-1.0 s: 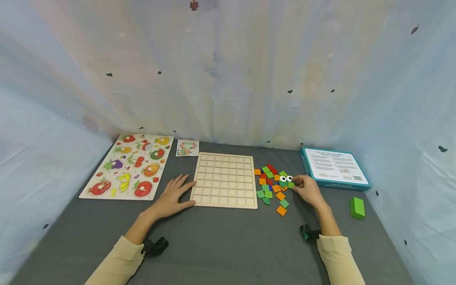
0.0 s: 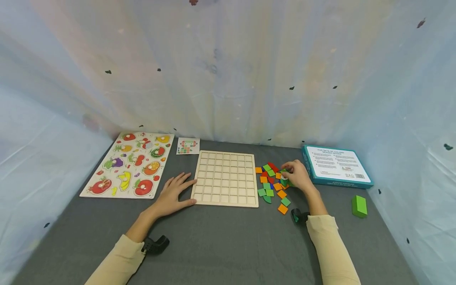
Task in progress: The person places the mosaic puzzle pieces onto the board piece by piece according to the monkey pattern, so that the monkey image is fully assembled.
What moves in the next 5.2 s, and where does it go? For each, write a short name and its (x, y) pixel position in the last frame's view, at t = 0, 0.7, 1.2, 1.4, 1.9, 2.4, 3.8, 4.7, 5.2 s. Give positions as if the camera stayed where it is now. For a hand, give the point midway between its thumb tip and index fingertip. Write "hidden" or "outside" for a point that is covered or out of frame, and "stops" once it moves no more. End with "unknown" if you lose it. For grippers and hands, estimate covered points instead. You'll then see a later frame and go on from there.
blue semicircle tile: hidden hidden hidden hidden (266, 167) (254, 161) hidden (248, 170) (248, 170)
right hand: (279, 172) (276, 169) (270, 173) (262, 169) (261, 170) (250, 161) (246, 177) (277, 172) (281, 171)

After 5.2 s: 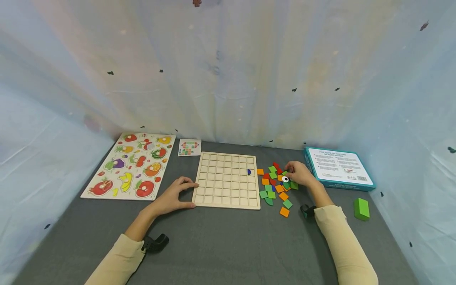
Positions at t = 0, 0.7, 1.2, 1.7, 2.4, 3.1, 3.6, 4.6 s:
orange square tile: (280, 178) (278, 174) (243, 169) stops
red quarter-circle tile: (273, 182) (273, 182) hidden hidden (273, 181) (270, 173) (249, 162) (244, 165)
right hand: (282, 173) (272, 174) (240, 168) (240, 171) (267, 180) (264, 173) (245, 160) (240, 165)

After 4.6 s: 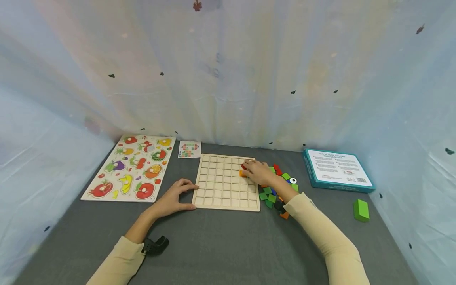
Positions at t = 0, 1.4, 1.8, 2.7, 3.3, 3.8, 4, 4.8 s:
red quarter-circle tile: (279, 173) hidden (279, 171) (258, 168) (244, 181) stops
right hand: (239, 167) (249, 169) (276, 171) (254, 170) (244, 180) (243, 188) (240, 188) (278, 175)

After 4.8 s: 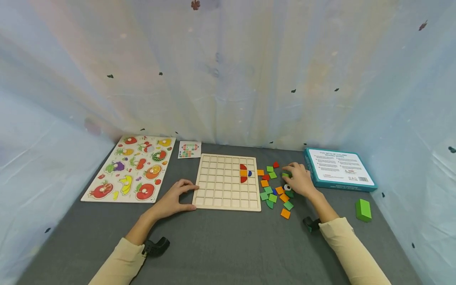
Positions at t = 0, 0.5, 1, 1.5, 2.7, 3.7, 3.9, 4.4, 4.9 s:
green square tile: (289, 205) (289, 205) (289, 205) (289, 205) (279, 192) (236, 179) stops
right hand: (279, 174) (282, 177) (281, 177) (291, 181) (274, 193) (231, 179) (231, 186) (274, 180) (294, 192)

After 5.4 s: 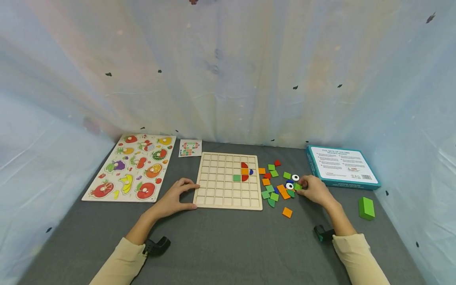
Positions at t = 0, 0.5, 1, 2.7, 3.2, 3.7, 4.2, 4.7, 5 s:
round white eye tile: (296, 177) (295, 177) (280, 170) (237, 171) stops
right hand: (295, 188) (293, 177) (276, 169) (292, 184) (293, 188) (292, 189) (265, 190) (267, 189) (285, 171)

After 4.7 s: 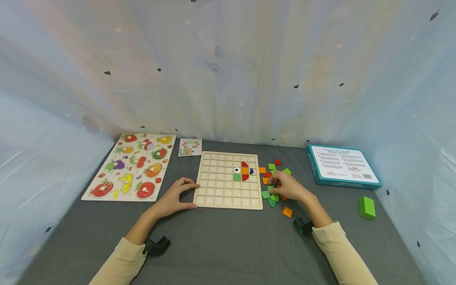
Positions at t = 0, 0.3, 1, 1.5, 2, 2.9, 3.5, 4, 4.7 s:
lime green square tile: (287, 171) (286, 171) (260, 158) (237, 164) stops
lime green square tile: (275, 197) (275, 197) (275, 197) (275, 197) (275, 197) (231, 161) (230, 163) stops
right hand: (267, 188) (285, 171) (257, 158) (233, 162) (266, 189) (229, 159) (225, 162) (231, 161) (293, 189)

